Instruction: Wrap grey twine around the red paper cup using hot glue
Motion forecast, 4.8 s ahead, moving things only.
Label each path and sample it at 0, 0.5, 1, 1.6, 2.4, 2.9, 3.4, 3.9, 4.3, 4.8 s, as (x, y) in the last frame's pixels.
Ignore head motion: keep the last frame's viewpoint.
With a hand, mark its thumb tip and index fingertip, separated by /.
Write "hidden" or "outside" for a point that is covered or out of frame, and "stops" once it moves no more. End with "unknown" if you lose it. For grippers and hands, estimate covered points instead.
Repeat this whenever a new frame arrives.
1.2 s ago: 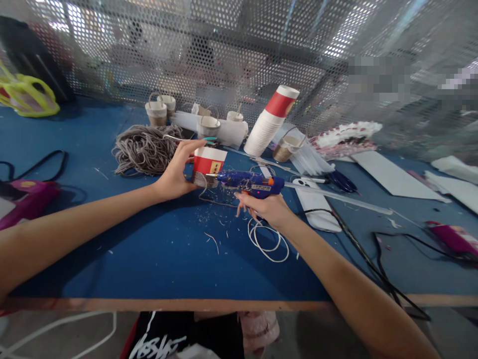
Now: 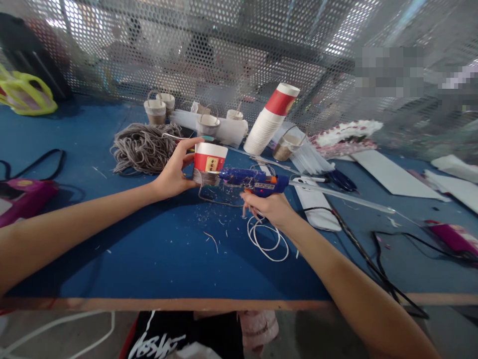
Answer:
red paper cup partly wrapped in twine: (210, 164) (210, 162) (207, 158) (205, 156) (204, 155) (206, 158) (207, 159) (206, 159) (202, 155) (201, 154)
blue hot glue gun: (256, 182) (259, 181) (263, 179) (266, 177) (268, 176) (264, 179) (263, 178) (264, 178) (256, 176) (259, 174)
left hand: (206, 186)/(203, 142) (208, 186)/(200, 139) (204, 185)/(195, 135) (203, 186)/(193, 134) (199, 186)/(188, 131) (204, 184)/(194, 135) (206, 184)/(195, 136) (205, 185)/(194, 135) (204, 181)/(188, 132) (203, 186)/(187, 132)
right hand: (239, 194)/(248, 206) (242, 194)/(251, 204) (247, 194)/(256, 200) (250, 192)/(262, 205) (251, 190)/(265, 203) (242, 188)/(250, 205) (247, 193)/(260, 206) (249, 194)/(262, 207) (246, 182)/(257, 180) (259, 187)/(259, 176)

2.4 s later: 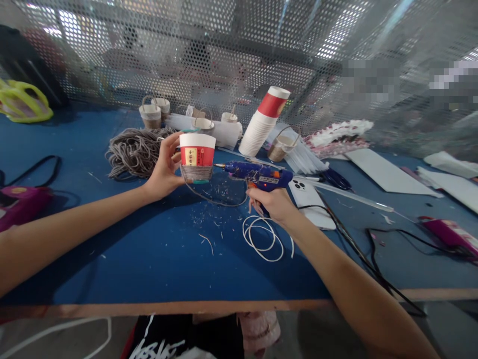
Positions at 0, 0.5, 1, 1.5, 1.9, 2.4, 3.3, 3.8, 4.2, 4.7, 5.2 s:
red paper cup partly wrapped in twine: (197, 158) (200, 160) (201, 161) (200, 161) (196, 157) (194, 157) hidden hidden hidden (233, 186) (251, 198)
blue hot glue gun: (261, 177) (257, 180) (256, 179) (257, 179) (251, 177) (254, 175) (275, 177) (260, 176) (268, 174) (277, 161) (293, 158)
grey twine strand: (215, 202) (214, 205) (215, 205) (214, 205) (217, 204) (218, 202) hidden hidden hidden (179, 217) (196, 213)
right hand: (245, 190)/(258, 204) (235, 189)/(244, 206) (240, 194)/(254, 206) (243, 195)/(256, 208) (240, 183)/(252, 181) (254, 188)/(254, 176) (279, 189)/(285, 183) (266, 187)/(264, 177) (272, 184)/(270, 173) (269, 174)/(276, 164) (278, 166)/(291, 160)

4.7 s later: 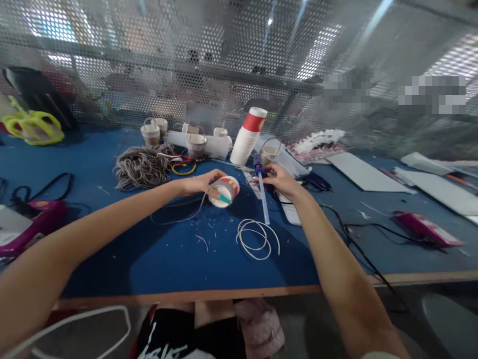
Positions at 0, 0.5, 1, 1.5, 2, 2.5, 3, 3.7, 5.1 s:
red paper cup partly wrapped in twine: (223, 191) (239, 201) (218, 209) (176, 168) (197, 177) (198, 182) (198, 181) (198, 181) (205, 189)
blue hot glue gun: (261, 169) (275, 166) (274, 166) (255, 182) (259, 189) stops
grey twine strand: (178, 220) (192, 216) (181, 216) (202, 193) (221, 201) (216, 199) (218, 197) (214, 195) (224, 192)
left hand: (220, 200)/(226, 181) (239, 207)/(243, 194) (214, 219)/(223, 197) (174, 177)/(183, 154) (202, 190)/(189, 160) (206, 194)/(192, 163) (205, 192)/(192, 162) (207, 193)/(193, 163) (210, 201)/(204, 171)
right hand: (255, 180)/(261, 172) (263, 173)/(273, 167) (260, 172)/(269, 166) (260, 190)/(254, 182) (230, 184)/(237, 185) (214, 206)/(217, 198) (220, 201)/(223, 191) (220, 198)/(227, 190) (213, 203)/(233, 184)

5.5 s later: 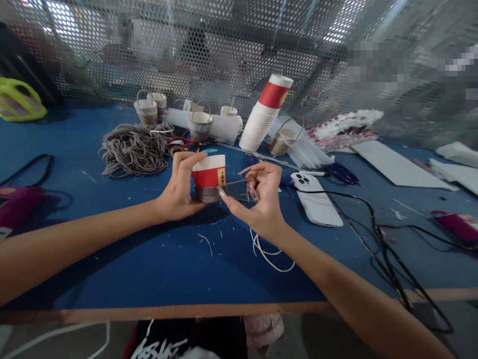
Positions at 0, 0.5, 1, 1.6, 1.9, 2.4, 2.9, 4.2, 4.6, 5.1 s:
grey twine strand: (235, 182) (237, 183) (237, 183) (237, 184) (237, 187) (233, 189) (232, 196) (235, 207) (229, 213) (228, 212)
left hand: (218, 199)/(206, 153) (216, 203)/(204, 153) (216, 205)/(203, 153) (214, 207)/(199, 153) (213, 208)/(198, 153) (211, 213)/(198, 154) (204, 219)/(202, 153) (198, 217)/(204, 154) (198, 214)/(202, 152) (197, 207)/(199, 150)
right hand: (223, 195)/(250, 172) (225, 194)/(253, 174) (227, 192)/(251, 173) (230, 190)/(253, 173) (231, 189)/(252, 173) (237, 185)/(251, 175) (237, 197)/(233, 188) (236, 222)/(243, 202) (245, 229)/(245, 216) (252, 221)/(244, 218)

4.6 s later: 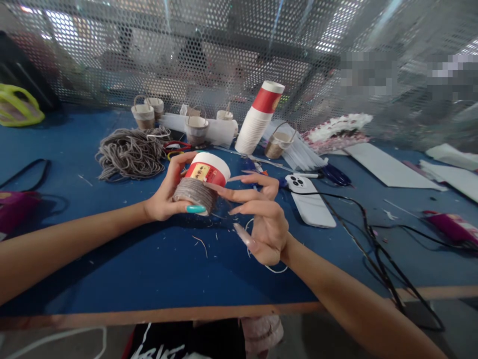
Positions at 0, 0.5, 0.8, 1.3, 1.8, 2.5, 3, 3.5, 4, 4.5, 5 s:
left hand: (192, 216)/(196, 156) (192, 209)/(194, 154) (200, 208)/(194, 153) (207, 208)/(205, 155) (205, 213)/(205, 157) (207, 215)/(212, 161) (207, 215)/(211, 160) (208, 208)/(208, 159) stops
right hand: (238, 230)/(237, 218) (245, 222)/(237, 220) (247, 212)/(245, 201) (237, 216)/(233, 210) (242, 216)/(243, 222) (244, 217)/(241, 216) (251, 211)/(240, 219) (246, 202)/(237, 205) (258, 191)/(248, 203) (242, 193)/(230, 207) (266, 172)/(257, 196)

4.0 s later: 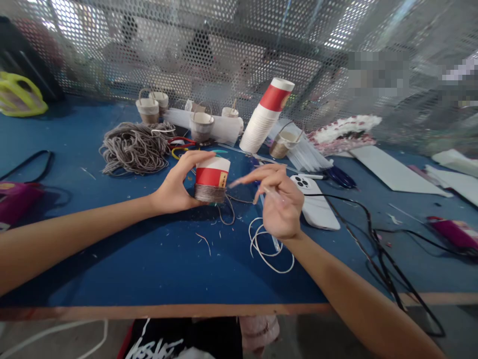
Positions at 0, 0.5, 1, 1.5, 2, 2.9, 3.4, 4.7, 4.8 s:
grey twine strand: (229, 218) (230, 218) (230, 218) (230, 219) (231, 223) (231, 203) stops
left hand: (212, 204)/(214, 156) (214, 203)/(214, 155) (213, 204)/(213, 154) (211, 209)/(212, 154) (203, 195)/(212, 151) (207, 193)/(208, 138) (211, 212)/(212, 153) (208, 208)/(207, 150) (208, 207)/(207, 148)
right hand: (266, 191)/(255, 202) (248, 192)/(236, 206) (275, 171)/(264, 196) (245, 210)/(241, 218) (250, 208)/(250, 223) (218, 211)/(253, 157) (224, 211)/(237, 178) (250, 211)/(257, 217) (247, 213)/(251, 218)

